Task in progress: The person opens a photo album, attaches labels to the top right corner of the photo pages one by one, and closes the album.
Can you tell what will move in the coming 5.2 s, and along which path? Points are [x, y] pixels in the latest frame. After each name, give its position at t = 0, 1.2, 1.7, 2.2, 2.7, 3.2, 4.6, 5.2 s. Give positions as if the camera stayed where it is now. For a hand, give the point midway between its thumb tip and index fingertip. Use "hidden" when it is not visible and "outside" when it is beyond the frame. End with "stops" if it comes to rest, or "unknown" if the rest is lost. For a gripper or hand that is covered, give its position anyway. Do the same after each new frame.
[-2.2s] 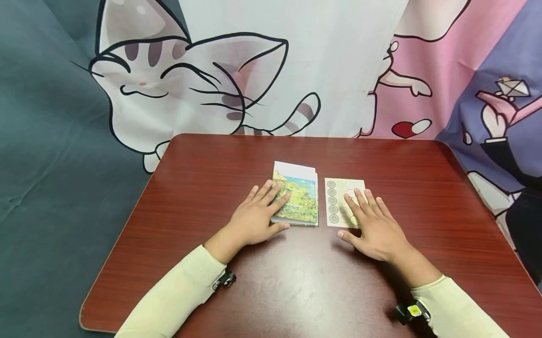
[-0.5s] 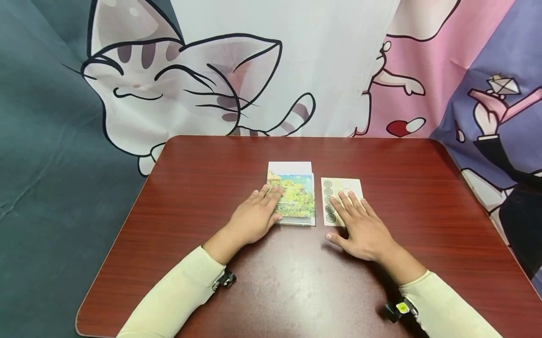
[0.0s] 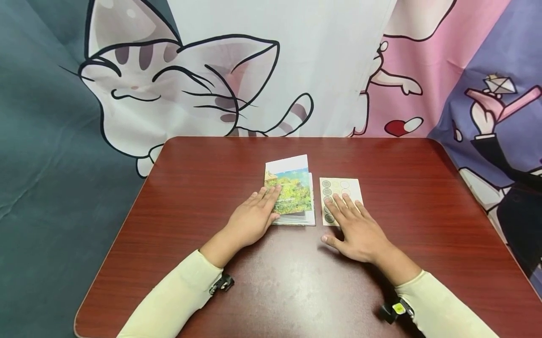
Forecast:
photo album: [289, 193] [287, 194] [285, 194] [284, 195] [280, 194] [271, 193] [267, 196] [267, 196]
left hand: [279, 202] [274, 199] [270, 198] [257, 193] [250, 189] [222, 185] [224, 205] [226, 207]

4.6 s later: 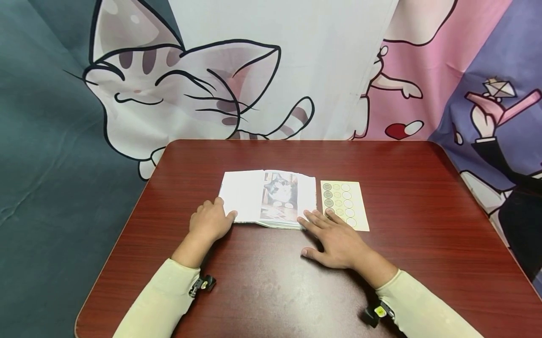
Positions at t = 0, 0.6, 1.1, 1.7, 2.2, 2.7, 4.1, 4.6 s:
left hand: [226, 208] [227, 209] [245, 204] [267, 208] [282, 216] [296, 225] [320, 234] [323, 229]
right hand: [300, 235] [302, 234] [309, 232] [326, 225] [335, 223] [339, 221] [343, 217] [343, 217]

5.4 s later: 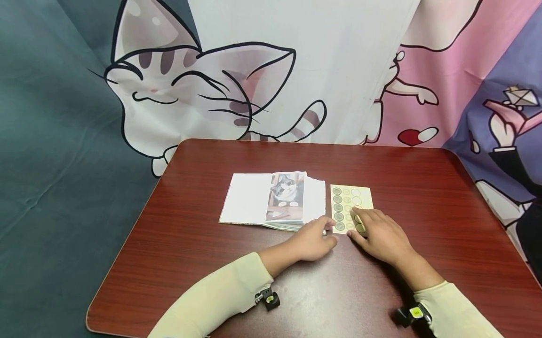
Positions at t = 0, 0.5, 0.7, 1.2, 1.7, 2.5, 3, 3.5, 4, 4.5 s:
left hand: [336, 231] [338, 231] [337, 229] [339, 227] [339, 223] [344, 226] stops

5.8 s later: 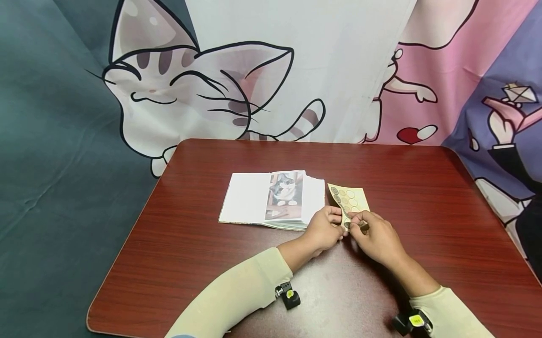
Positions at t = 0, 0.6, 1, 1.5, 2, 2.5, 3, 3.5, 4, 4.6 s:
round gold sticker: [348, 223] [351, 216] [352, 219] [352, 218] [352, 216] [353, 216] [353, 216] [352, 216] [349, 214] [344, 209]
left hand: [345, 223] [343, 223] [339, 223] [343, 226] [336, 218] [313, 210] [301, 214] [297, 225] [300, 231] unknown
right hand: [355, 227] [358, 225] [358, 226] [360, 225] [358, 220] [358, 219] [358, 219] [356, 219] [354, 217] [350, 211]

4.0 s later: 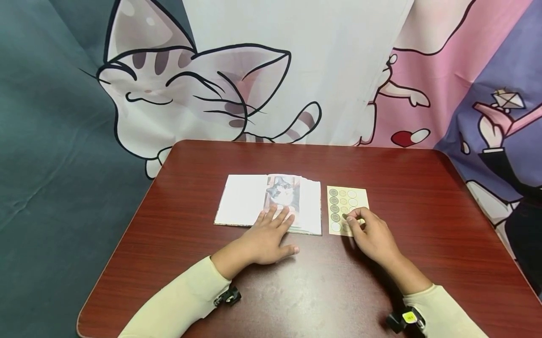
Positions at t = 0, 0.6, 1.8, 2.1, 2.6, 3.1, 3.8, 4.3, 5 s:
round gold sticker: [345, 216] [340, 211] [333, 205] [329, 202] [324, 200] [321, 197] [318, 194] [317, 192] [314, 190]
right hand: [350, 219] [346, 213] [336, 205] [333, 203] [328, 201] [324, 199] [322, 195] [321, 192] [317, 189]

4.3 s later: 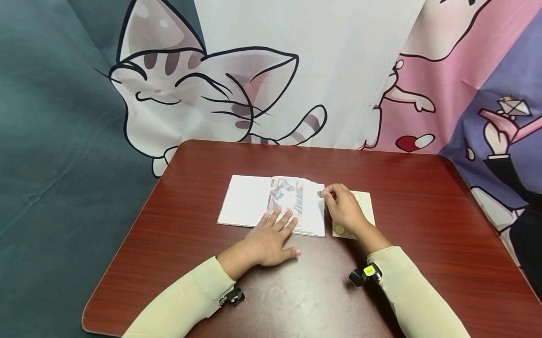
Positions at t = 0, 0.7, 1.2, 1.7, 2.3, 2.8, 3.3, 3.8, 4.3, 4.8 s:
round gold sticker: [321, 193] [318, 191] [316, 190] [314, 189] [312, 187] [310, 186] [308, 185] [307, 184] stops
right hand: [325, 194] [322, 191] [321, 189] [318, 189] [316, 187] [314, 186] [312, 184] [310, 183] stops

